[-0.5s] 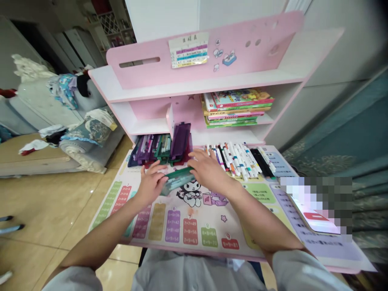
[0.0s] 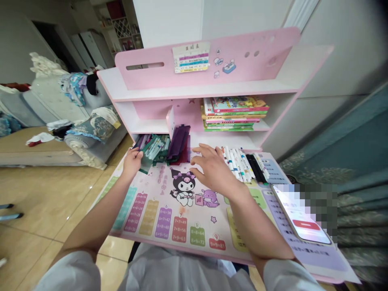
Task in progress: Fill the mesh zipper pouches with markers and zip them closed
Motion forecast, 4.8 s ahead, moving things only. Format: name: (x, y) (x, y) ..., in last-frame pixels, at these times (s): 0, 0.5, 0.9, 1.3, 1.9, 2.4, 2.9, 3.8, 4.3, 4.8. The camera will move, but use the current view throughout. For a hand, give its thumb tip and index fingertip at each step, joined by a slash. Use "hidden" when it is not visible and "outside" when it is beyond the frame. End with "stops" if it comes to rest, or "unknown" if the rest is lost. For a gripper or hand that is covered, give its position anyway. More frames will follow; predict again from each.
green mesh zipper pouch: (152, 152) (151, 148) (150, 144) stops
purple mesh zipper pouch: (176, 143) (176, 143) (176, 143) (176, 143) (187, 142) (185, 182) (183, 187) (190, 186) stops
right hand: (193, 167)/(192, 169) (192, 168)/(192, 169) (189, 174)/(191, 174) (189, 177)/(190, 177) (188, 165)/(188, 164) (182, 185)/(185, 180) (191, 185)/(194, 190) (172, 185)/(173, 190) (175, 186)/(176, 192) (178, 185)/(178, 191)

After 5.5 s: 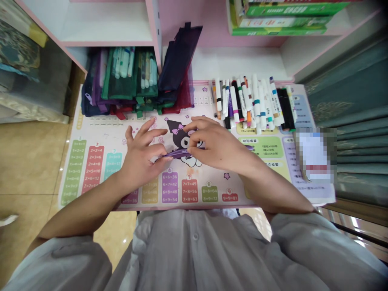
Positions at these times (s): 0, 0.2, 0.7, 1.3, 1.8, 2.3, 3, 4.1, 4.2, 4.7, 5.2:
purple mesh zipper pouch: (199, 151) (199, 151) (197, 151) (197, 149) (197, 148) (197, 147) (197, 146) (196, 144) stops
right hand: (193, 146)/(193, 155) (195, 146)/(193, 154) (198, 145)/(198, 154) (203, 144)/(205, 153) (208, 141)/(208, 150) (213, 141)/(212, 149) (219, 140)/(220, 148) (223, 135)/(228, 143) (222, 135)/(229, 143) (224, 132)/(232, 138) (230, 129)/(237, 135)

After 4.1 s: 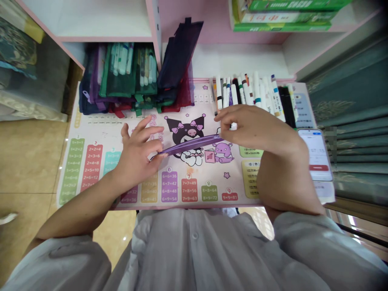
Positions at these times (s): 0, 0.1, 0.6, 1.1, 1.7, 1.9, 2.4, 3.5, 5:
purple mesh zipper pouch: (196, 142) (196, 142) (196, 142) (196, 140) (196, 140) (196, 139) (197, 139) (196, 138) (187, 152)
left hand: (167, 153)/(158, 157) (167, 153)/(158, 157) (166, 152)/(157, 157) (166, 152)/(157, 157) (165, 151)/(156, 156) (165, 152)/(156, 157) (165, 152)/(156, 156) (166, 155)/(156, 162) (184, 136)/(174, 148)
right hand: (223, 134)/(229, 141) (223, 133)/(229, 141) (225, 130)/(232, 136) (231, 127)/(238, 133) (235, 124)/(238, 127) (241, 122)/(241, 125) (241, 120)/(243, 124) (237, 108)/(244, 117) (196, 139)/(200, 146)

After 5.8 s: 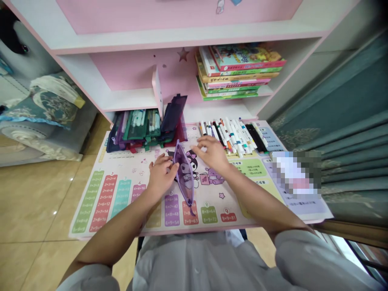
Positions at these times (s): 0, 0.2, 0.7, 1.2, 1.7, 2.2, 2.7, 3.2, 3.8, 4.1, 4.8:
white marker with black cap: hidden (206, 133) (202, 130) (197, 131) (183, 164) (183, 165) (185, 168) stops
white marker: hidden hidden hidden hidden (206, 134) (206, 134) (206, 134) (206, 131) (203, 133) (189, 159) (184, 163)
right hand: (192, 145)/(197, 152) (206, 132)/(208, 132) (201, 137)/(203, 133) (198, 141)/(200, 143) (186, 175)/(189, 175) (184, 174)/(185, 167) (198, 142)/(199, 143) (199, 140)/(201, 137) (197, 144)/(199, 145) (194, 170)/(197, 174) (184, 171)/(185, 168)

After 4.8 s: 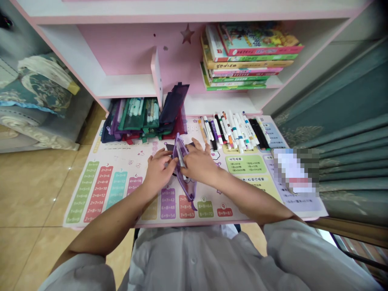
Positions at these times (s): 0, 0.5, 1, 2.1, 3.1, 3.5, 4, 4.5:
white marker with brown cap: (204, 129) (204, 129) (199, 131) (182, 157) hidden hidden hidden hidden
orange pen: (201, 129) (201, 129) (201, 129) (201, 129) (190, 132) (184, 157) (180, 155) (182, 161)
right hand: (182, 165)/(184, 162) (210, 133)/(213, 130) (205, 134)/(206, 136) (181, 163)/(184, 163) (193, 144)/(195, 149) (191, 168)/(194, 172) (182, 166)/(181, 155) (202, 138)/(205, 134)

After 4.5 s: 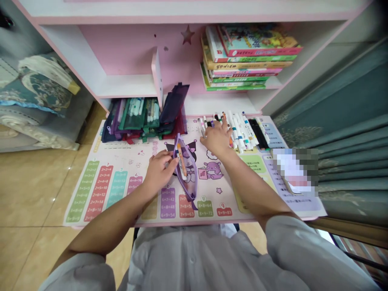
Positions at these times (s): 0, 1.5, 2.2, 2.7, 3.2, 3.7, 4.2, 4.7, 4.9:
slim white pen: (201, 128) (191, 155) (183, 156) (184, 160) (185, 160) hidden hidden hidden hidden
white marker with dark tip: (204, 125) (204, 125) (204, 125) (204, 125) (203, 129) (190, 152) (187, 156) (182, 156) (181, 157)
right hand: (202, 138)/(205, 133) (199, 168)/(206, 173) (180, 164)/(182, 164) (204, 134)/(206, 132) (203, 137)/(204, 135) (201, 158)/(206, 164) (191, 165)/(199, 171) (183, 164)/(185, 167) (180, 165)/(181, 163)

